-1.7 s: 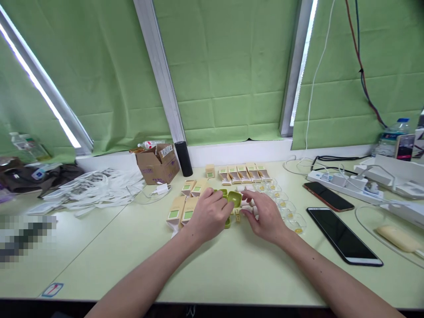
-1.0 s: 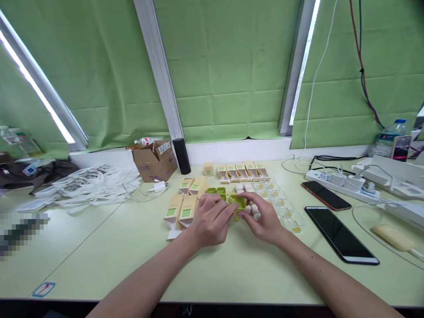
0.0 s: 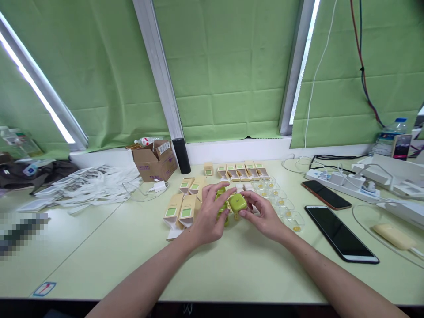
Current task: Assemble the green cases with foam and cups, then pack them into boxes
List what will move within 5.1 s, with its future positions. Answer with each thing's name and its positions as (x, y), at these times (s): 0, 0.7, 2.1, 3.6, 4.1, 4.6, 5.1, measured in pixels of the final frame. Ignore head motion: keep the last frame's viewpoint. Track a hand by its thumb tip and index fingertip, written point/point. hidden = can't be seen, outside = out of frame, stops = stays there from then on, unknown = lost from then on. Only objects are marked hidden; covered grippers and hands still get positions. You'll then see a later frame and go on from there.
green plastic case: (237, 202) (227, 196) (222, 193) (232, 204) (234, 208) stops
small yellow ring clip: hidden hidden (235, 213) (239, 202) (238, 206) hidden hidden
left hand: (227, 209)/(237, 191) (230, 207)/(223, 190) (227, 202)/(216, 189) (232, 213)/(230, 197) (235, 216)/(232, 201) (238, 218)/(235, 203) (240, 219)/(236, 203)
right hand: (238, 211)/(237, 199) (245, 205)/(242, 208) (243, 215)/(237, 218) (244, 204)/(239, 201) (242, 208)/(237, 208) (242, 208)/(237, 212) (241, 210)/(237, 215)

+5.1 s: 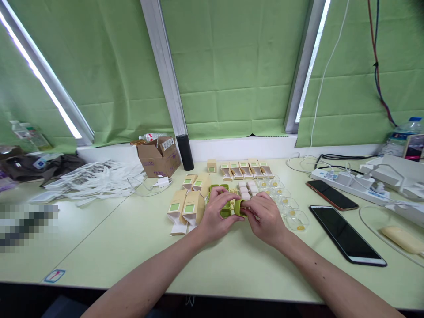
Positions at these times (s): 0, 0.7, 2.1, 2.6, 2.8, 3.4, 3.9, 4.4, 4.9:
left hand: (244, 216)/(241, 200) (237, 209)/(235, 194) (232, 201)/(231, 204) (233, 201)/(231, 205) (233, 200)/(231, 205) (232, 200)/(231, 204) (231, 200)/(229, 203) (226, 196)/(226, 201) (236, 209)/(236, 194)
right hand: (246, 207)/(241, 212) (249, 209)/(242, 197) (247, 208)/(241, 197) (246, 208)/(241, 197) (247, 207)/(242, 197) (247, 207)/(242, 197) (247, 206)/(242, 196) stops

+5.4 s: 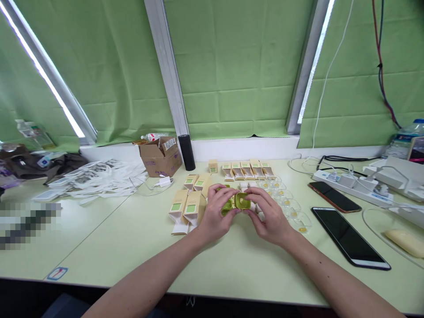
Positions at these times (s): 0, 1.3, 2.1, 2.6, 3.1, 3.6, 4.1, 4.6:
left hand: (240, 208)/(240, 193) (238, 207)/(240, 194) (238, 207)/(240, 194) (240, 208)/(240, 193) (240, 206)/(239, 192) (233, 197)/(231, 194) (232, 193)/(231, 209) (237, 211)/(237, 187)

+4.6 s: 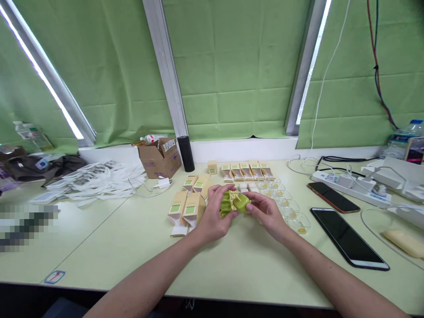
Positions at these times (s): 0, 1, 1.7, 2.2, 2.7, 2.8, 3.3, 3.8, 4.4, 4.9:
green plastic case: (240, 202) (227, 189) (227, 188) (229, 190) (233, 193) (234, 194) (235, 198) stops
white foam sponge: hidden (260, 212) (251, 200) (251, 197) (249, 196) (249, 196) (247, 199) (245, 201) stops
left hand: (236, 212)/(236, 189) (229, 196)/(225, 183) (228, 194)/(225, 183) (227, 191)/(232, 187) (230, 192)/(231, 185) (231, 193)/(232, 187) (238, 200)/(235, 191) (243, 205)/(237, 194) (244, 206)/(238, 197) (243, 209)/(239, 193)
right hand: (245, 205)/(240, 197) (265, 223)/(263, 215) (256, 201)/(251, 198) (253, 202)/(252, 193) (249, 202)/(246, 191) (248, 200)/(246, 190) (246, 200)/(242, 192) (244, 202)/(240, 193) (245, 201)/(239, 195) (244, 201)/(239, 196)

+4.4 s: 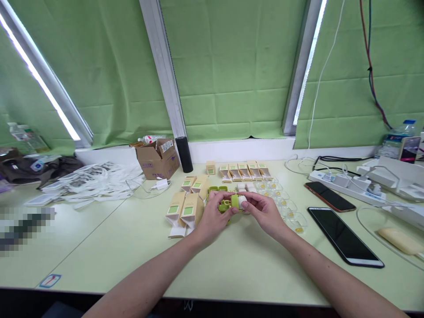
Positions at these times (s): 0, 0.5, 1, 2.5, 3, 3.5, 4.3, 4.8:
left hand: (241, 206)/(235, 198) (240, 210)/(236, 194) (238, 205)/(236, 190) (241, 205)/(244, 195) (242, 204)/(240, 193) (240, 203)/(240, 193) (243, 204)/(241, 196) (240, 203)/(242, 197)

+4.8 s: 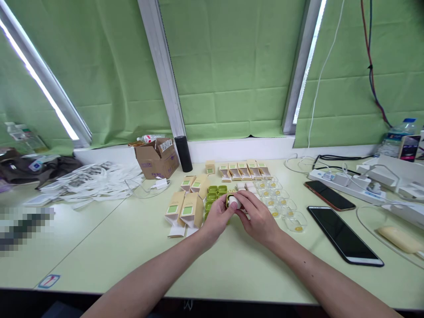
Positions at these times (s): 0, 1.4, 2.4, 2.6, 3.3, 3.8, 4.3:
green plastic case: (231, 201) (234, 197) (233, 200) (231, 195) (222, 187) (220, 185) (216, 184)
small yellow ring clip: hidden hidden (234, 199) (226, 192) hidden hidden hidden
white foam sponge: (234, 202) (241, 194) hidden hidden (227, 188) (223, 187) (220, 186)
clear plastic cup: (298, 223) (298, 223) (298, 223) (298, 223) (297, 221) (273, 211) (237, 192)
left hand: (239, 202)/(241, 196) (229, 203)/(231, 185) (236, 208)/(232, 184) (236, 201)/(234, 189) (218, 186)/(224, 190) (214, 183)/(223, 188) (211, 181)/(222, 186)
right hand: (238, 207)/(232, 193) (241, 203)/(241, 192) (246, 195)/(240, 190) (248, 194)/(243, 187) (296, 213)/(292, 215) (277, 212)/(278, 216) (237, 186)/(238, 189)

